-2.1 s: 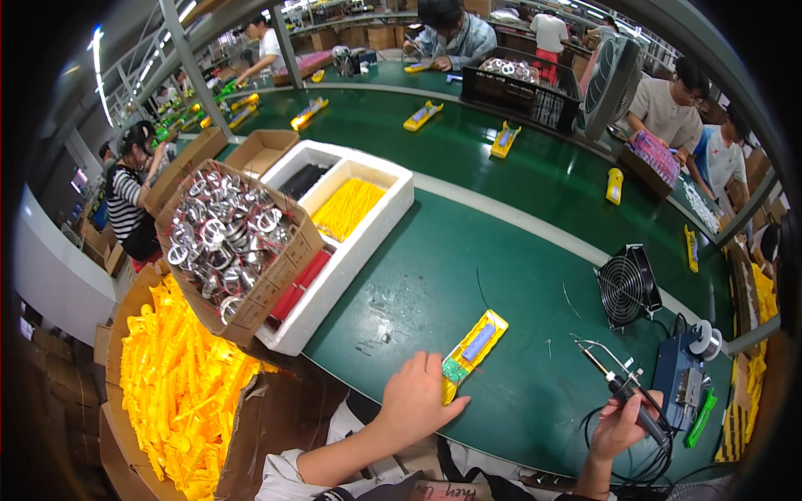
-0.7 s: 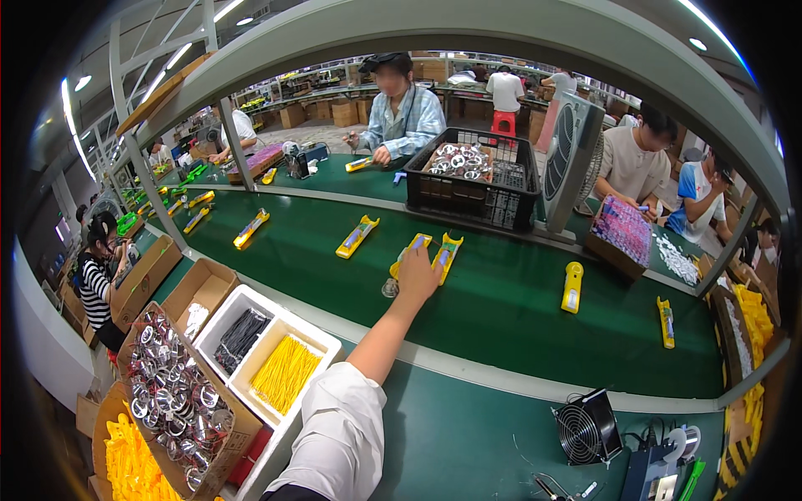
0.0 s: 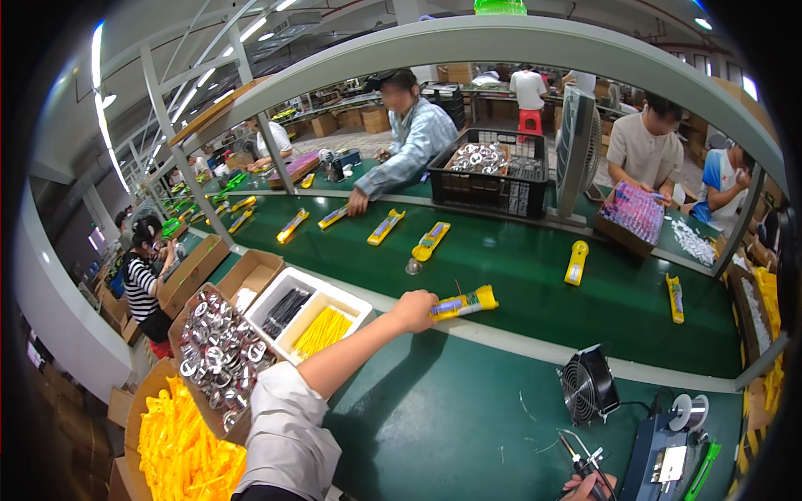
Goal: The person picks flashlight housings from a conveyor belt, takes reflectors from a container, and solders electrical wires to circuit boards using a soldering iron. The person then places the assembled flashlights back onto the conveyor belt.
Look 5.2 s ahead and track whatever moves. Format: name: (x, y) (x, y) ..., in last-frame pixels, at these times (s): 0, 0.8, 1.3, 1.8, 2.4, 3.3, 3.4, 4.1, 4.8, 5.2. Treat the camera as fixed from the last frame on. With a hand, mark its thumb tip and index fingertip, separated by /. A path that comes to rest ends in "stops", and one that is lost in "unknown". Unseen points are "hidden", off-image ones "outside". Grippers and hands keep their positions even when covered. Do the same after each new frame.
yellow flashlight housing: (461, 304) (412, 478) (408, 470) (389, 447) (389, 447) (389, 447) (389, 447) (389, 447) (389, 447) (414, 461)
left hand: (432, 323)/(433, 304) (396, 437)/(421, 436) (415, 442)/(433, 441) (327, 375)/(327, 366) (275, 346)/(272, 341) (344, 463)/(344, 458) (367, 465)/(365, 462) (396, 459)/(393, 455) (387, 476)/(385, 472) (400, 479)/(400, 475)

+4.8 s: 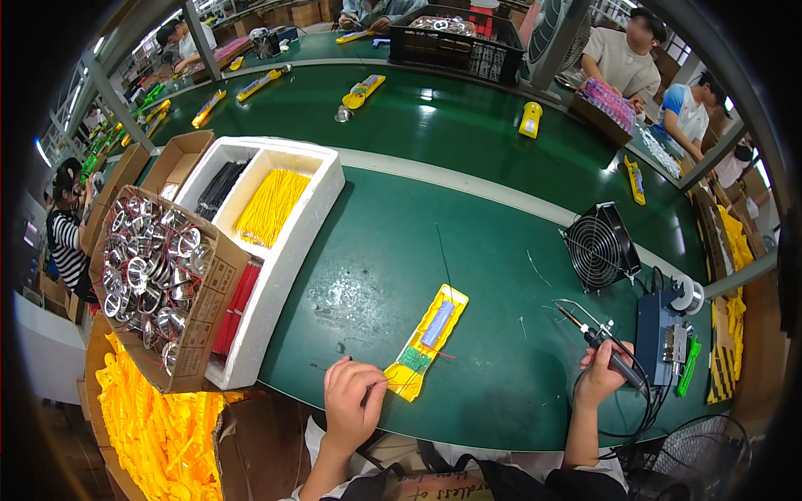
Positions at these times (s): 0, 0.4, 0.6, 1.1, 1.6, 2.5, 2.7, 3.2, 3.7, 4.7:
yellow flashlight housing: (426, 342) (437, 356) (444, 378) (442, 378) (452, 375) stops
soldering iron with solder feeder: (604, 348) (617, 349) (622, 349) (583, 347) (531, 360) (520, 362) stops
left hand: (387, 385)/(384, 381) (404, 386)/(403, 379) (413, 396)/(415, 389) (416, 398)/(413, 392) (426, 400)/(422, 393) (424, 400)/(419, 392) stops
right hand: (607, 340)/(610, 344) (625, 347)/(623, 345) (633, 346)/(631, 343) (598, 337)/(599, 338) (534, 345)/(541, 350) (523, 349)/(531, 352) (524, 350)/(531, 352) (523, 351)/(530, 354) stops

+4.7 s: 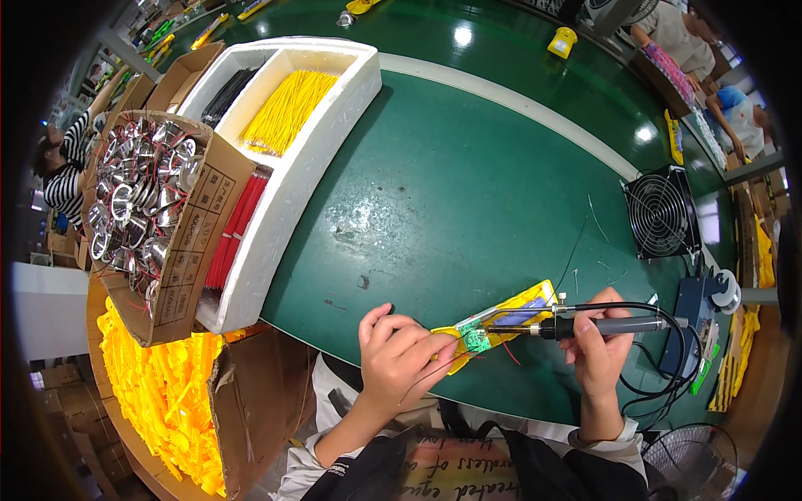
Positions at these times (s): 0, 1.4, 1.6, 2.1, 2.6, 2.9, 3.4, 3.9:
soldering iron with solder feeder: (571, 328) (633, 300) (658, 302) (664, 286) (670, 298) (640, 314) (571, 312) (560, 312)
left hand: (449, 350)/(446, 341) (426, 369)/(442, 362) (410, 369)/(423, 363) (416, 355)/(424, 354) (424, 360)/(435, 367) (441, 350)/(445, 346) (451, 353)/(448, 354) (451, 355)/(446, 353)
right hand: (580, 317)/(584, 316) (651, 294)/(647, 294) (673, 296)/(670, 294) (667, 275)/(669, 282) (682, 289)/(680, 290) (656, 303)/(654, 300) (577, 301)/(587, 298) (564, 301)/(574, 301)

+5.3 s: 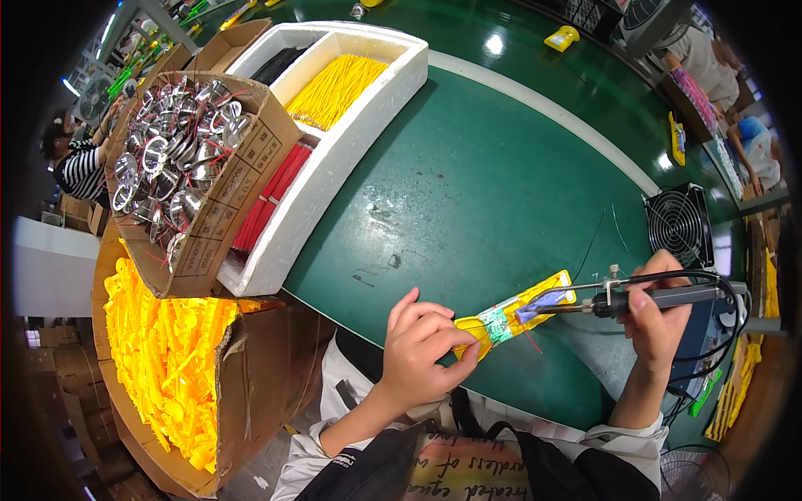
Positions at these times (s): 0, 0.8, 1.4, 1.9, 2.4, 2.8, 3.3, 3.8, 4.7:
yellow flashlight housing: (516, 316) (517, 315) (482, 316) (480, 319) (505, 344) stops
soldering iron with solder feeder: (623, 303) (691, 282) (710, 264) (718, 252) (696, 234) (661, 232) (662, 335) (612, 371) (600, 362)
silver reflector with wires: hidden hidden hidden (499, 234) (556, 385) (565, 383) stops
left hand: (472, 344)/(468, 340) (467, 351)/(477, 304) (458, 271)/(506, 273) (461, 325)/(447, 298) (485, 358)/(506, 324) (509, 349)/(514, 337) (501, 358)/(500, 355) stops
right hand: (634, 290)/(641, 290) (709, 272)/(704, 273) (725, 255)/(721, 259) (733, 245)/(728, 247) (707, 225)/(704, 229) (672, 216)/(671, 222) (679, 328)/(676, 324) (617, 369)/(625, 365) (605, 357)/(612, 357)

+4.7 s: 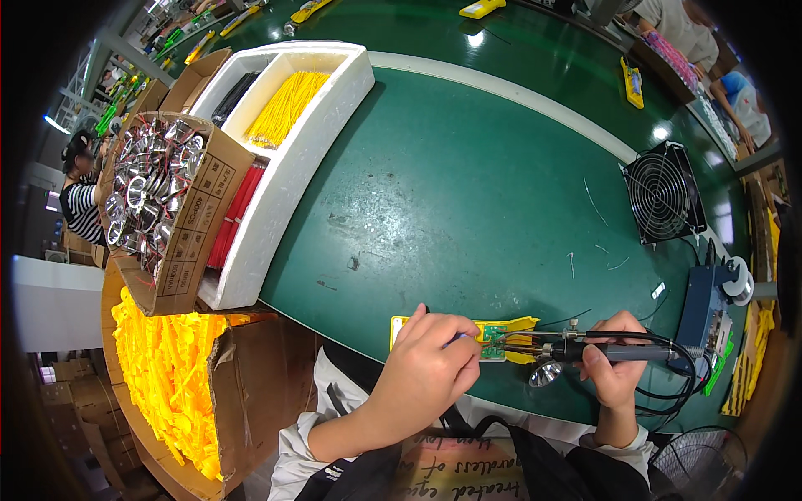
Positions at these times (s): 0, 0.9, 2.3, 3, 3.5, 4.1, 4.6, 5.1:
soldering iron with solder feeder: (581, 352) (581, 350) (633, 336) (658, 293) (658, 296) (606, 362) (582, 357) hidden
right hand: (586, 346)/(596, 345) (587, 344)/(598, 345) (654, 340)/(650, 326) (671, 289)/(670, 291) (676, 297)/(671, 295) (615, 358)/(624, 347) (587, 354)/(597, 350) unknown

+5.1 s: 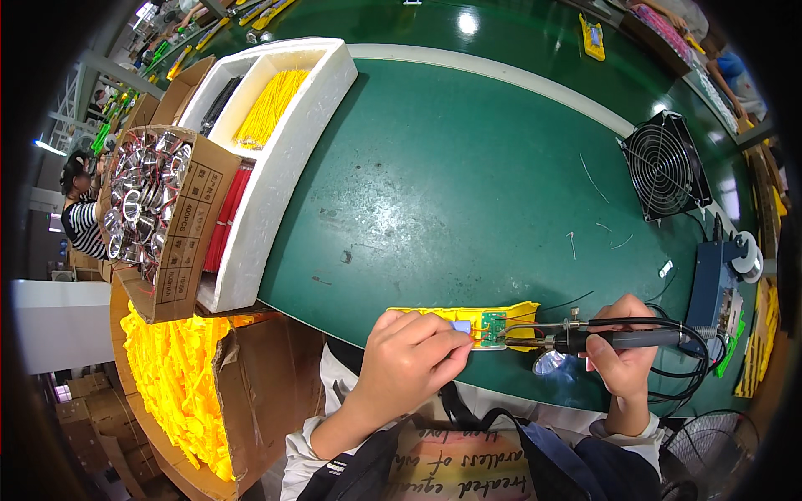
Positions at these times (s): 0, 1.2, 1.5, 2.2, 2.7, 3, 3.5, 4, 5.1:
yellow flashlight housing: (464, 327) (464, 327) (464, 327) (464, 327) (464, 327) (464, 330) (471, 24) outside outside
yellow flashlight housing: (593, 38) (593, 38) (593, 38) (593, 38) (593, 38) (593, 38) (593, 38) (593, 38) (550, 70)
soldering iron with solder feeder: hidden (587, 344) (585, 343) (640, 329) (673, 301) (686, 286) (695, 287) (675, 285) (675, 277)
silver reflector with wires: (549, 362) (549, 362) (549, 362) (549, 362) (549, 362) (549, 362) (528, 36) outside outside

